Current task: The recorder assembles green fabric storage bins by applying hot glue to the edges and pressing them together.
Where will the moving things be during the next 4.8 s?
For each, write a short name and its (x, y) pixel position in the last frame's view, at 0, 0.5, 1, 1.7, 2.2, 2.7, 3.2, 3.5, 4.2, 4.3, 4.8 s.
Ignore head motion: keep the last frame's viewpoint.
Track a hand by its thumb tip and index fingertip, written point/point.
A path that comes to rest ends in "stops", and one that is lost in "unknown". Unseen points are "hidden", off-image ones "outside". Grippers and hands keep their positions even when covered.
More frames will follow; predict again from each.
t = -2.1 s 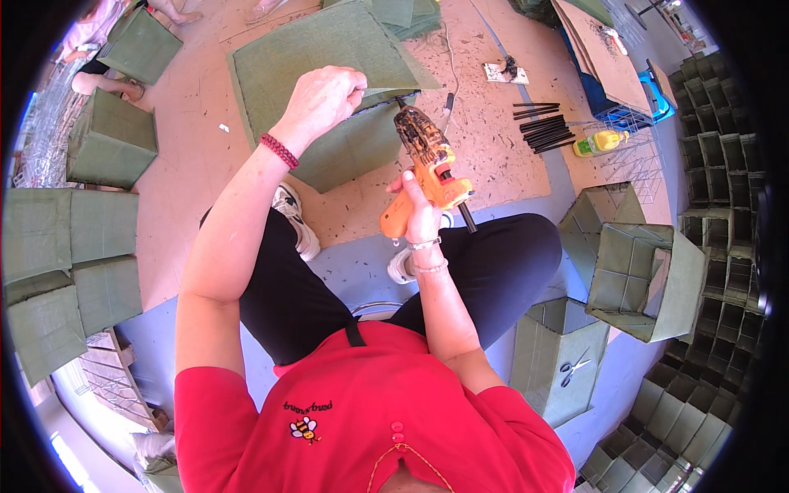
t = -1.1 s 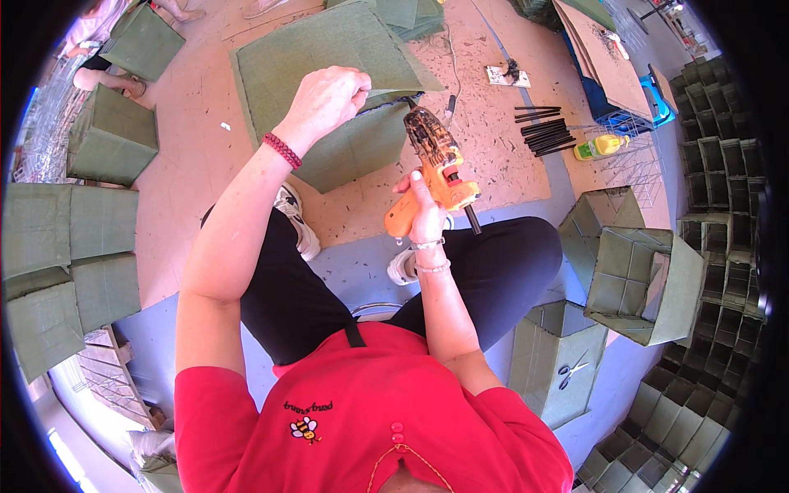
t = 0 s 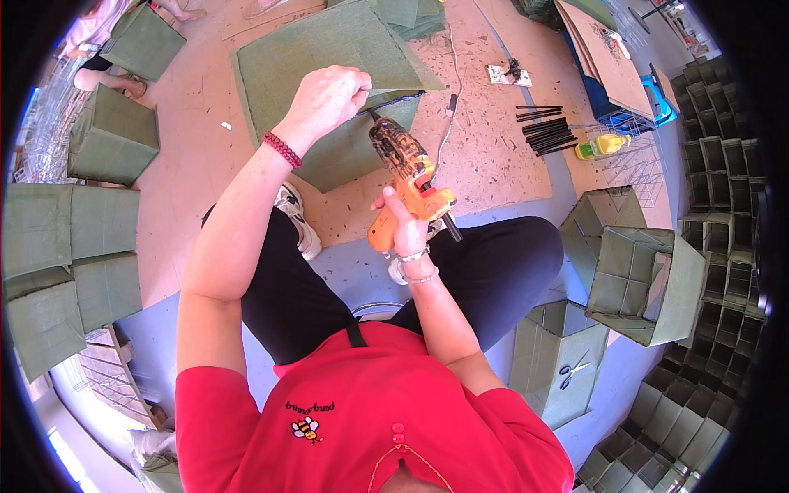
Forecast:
green fabric storage bin: (335, 96) (335, 91) (340, 83) (345, 77) (319, 89) stops
orange hot glue gun: (411, 175) (479, 176) (601, 163) (491, 212) (499, 194) stops
left hand: (359, 94)/(356, 92) (343, 103)/(345, 100) (310, 129)/(314, 123) (305, 149)/(317, 134) (286, 154)/(293, 140) (341, 178)/(340, 175) (383, 126)/(393, 134) (388, 131)/(395, 139) (369, 138)/(376, 141) stops
right hand: (388, 190)/(390, 187) (456, 186)/(454, 182) (591, 161)/(578, 147) (478, 217)/(486, 213) (379, 153)/(387, 140) (437, 95)/(424, 125) (399, 119)/(400, 125) (399, 126)/(399, 131) (393, 138)/(391, 140) (384, 132)/(381, 136) (377, 130)/(377, 137)

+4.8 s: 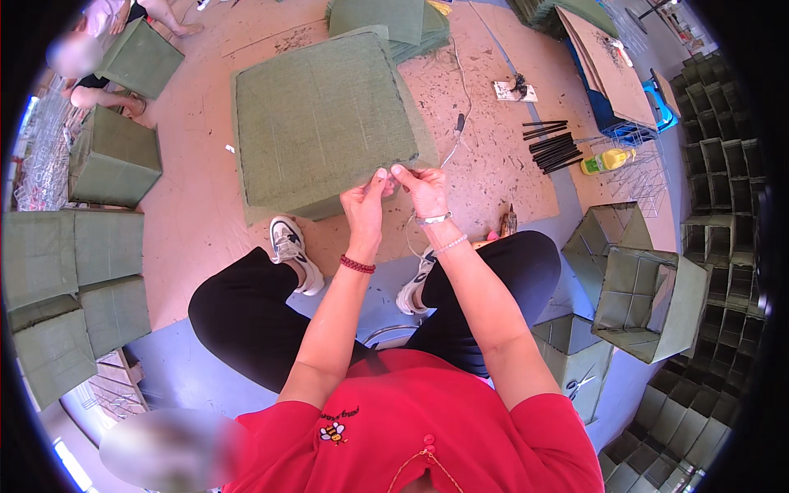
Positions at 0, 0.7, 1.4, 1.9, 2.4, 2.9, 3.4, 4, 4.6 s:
left hand: (381, 172)/(389, 174) (358, 178)/(366, 183) (337, 186)/(346, 189) (339, 181)/(346, 184) (319, 188)/(329, 192) (337, 175)/(345, 181) (322, 183)/(331, 188) (305, 194)/(315, 195) (300, 191)/(310, 196)
right hand: (392, 167)/(392, 174) (376, 175)/(371, 180) (361, 180)/(359, 185) (351, 176)/(349, 181) (330, 181)/(332, 189) (346, 170)/(351, 183) (334, 175)/(337, 183) (325, 184)/(328, 191) (311, 183)/(315, 188)

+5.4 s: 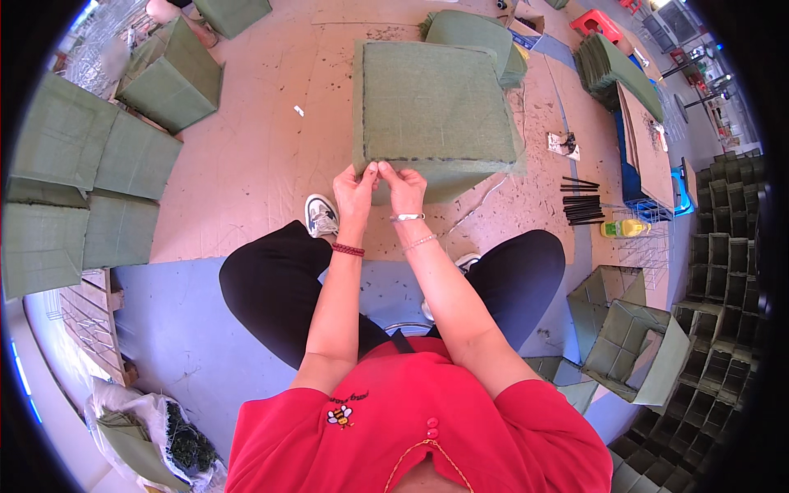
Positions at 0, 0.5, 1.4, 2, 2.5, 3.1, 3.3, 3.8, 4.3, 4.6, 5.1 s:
green fabric storage bin: (434, 116) (444, 116) (415, 109) (406, 114) (411, 112) (424, 113) (424, 113) (418, 104) (416, 107) (405, 106) (407, 101)
left hand: (374, 164)/(377, 167) (365, 161)/(353, 179) (311, 129)/(315, 120) (311, 130)/(315, 126) (311, 127)/(317, 121) (445, 206)/(439, 201) (453, 201)/(452, 188) (435, 151)/(438, 142) (379, 96)/(371, 94) (359, 88)/(351, 86) (369, 90)/(361, 87)
right hand: (382, 164)/(382, 169) (379, 165)/(376, 169) (476, 146)/(455, 154) (477, 144)/(458, 147) (467, 145)/(455, 159) (477, 152)/(469, 161) (486, 176)/(482, 176) (427, 150)/(422, 136) (399, 138)/(394, 120) (387, 143)/(382, 124) (391, 145)/(391, 117)

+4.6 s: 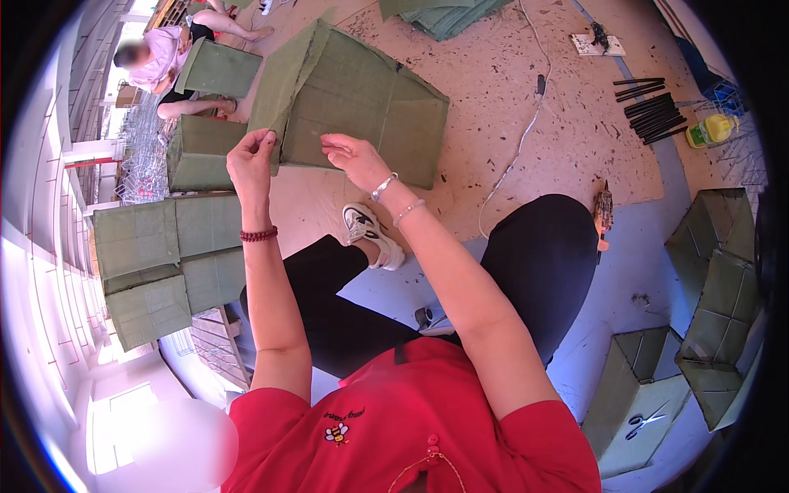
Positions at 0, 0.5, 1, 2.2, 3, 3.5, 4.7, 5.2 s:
orange hot glue gun: (603, 214) (603, 214) (603, 214) (598, 227) (621, 204) (637, 52) (438, 228) (412, 205)
left hand: (268, 134)/(267, 133) (270, 133)/(269, 132) (306, 136)/(302, 133) (393, 171)/(383, 159) (368, 147)/(369, 144) (373, 136)/(374, 133) (358, 135)/(356, 130) (366, 138)/(365, 135)
right hand: (329, 156)/(323, 139) (318, 163)/(302, 140) (443, 148)/(449, 137) (585, 220)/(591, 226) (602, 211)/(610, 202) (605, 83)/(607, 44) (435, 224)/(434, 210) (438, 225)/(436, 213)

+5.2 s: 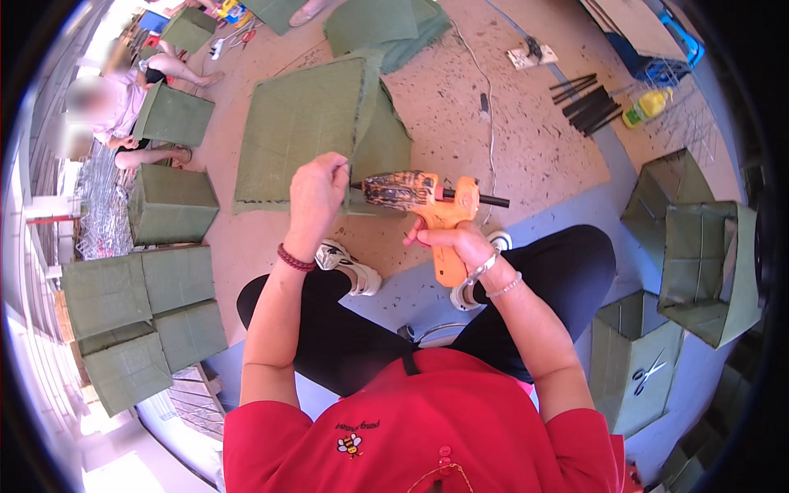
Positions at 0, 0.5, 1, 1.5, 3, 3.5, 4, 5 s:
green fabric storage bin: (320, 136) (308, 142) (321, 136) (326, 135) (316, 140) (312, 147) (297, 163) (287, 166)
orange hot glue gun: (432, 201) (431, 199) (431, 202) (428, 198) (602, 112) (567, 185) (551, 207) hidden
left hand: (343, 167)/(342, 165) (344, 176)/(342, 170) (338, 172)/(336, 168) (337, 172)/(334, 169) (398, 218)/(388, 221) (372, 209)/(359, 215) (310, 237)/(308, 248) (307, 234)/(306, 236)
right hand: (422, 237)/(417, 227) (425, 237)/(421, 228) (424, 239)/(421, 230) (420, 235)/(418, 222) (599, 121)/(590, 105) (564, 186)/(561, 179) (544, 214)/(545, 224) (312, 195)/(318, 202)

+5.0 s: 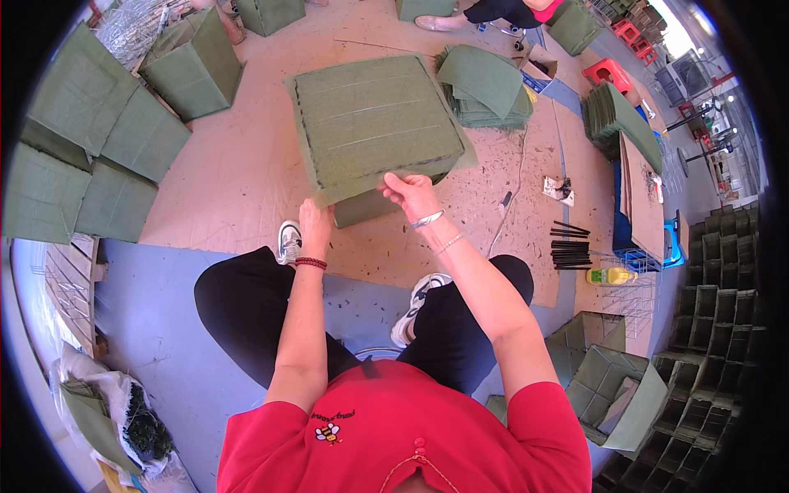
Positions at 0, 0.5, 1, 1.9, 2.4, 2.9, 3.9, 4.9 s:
green fabric storage bin: (376, 133) (391, 133) (399, 135) (407, 130) (405, 129) (416, 133) (421, 140) (413, 149)
orange hot glue gun: hidden hidden hidden hidden hidden hidden (525, 283) (431, 218)
left hand: (332, 197)/(327, 197) (337, 188)/(332, 187) (339, 185)/(333, 184) (387, 175)/(390, 184) (387, 180)/(395, 188) (374, 202)/(364, 192) (366, 171)/(363, 168) (369, 161)/(368, 159)
right hand: (388, 175)/(385, 183) (378, 176)/(375, 180) (384, 176)/(378, 181) (445, 167)/(445, 174) (424, 170)/(418, 175) (498, 177)/(487, 182) (504, 293)/(512, 286) (408, 256)/(414, 229)

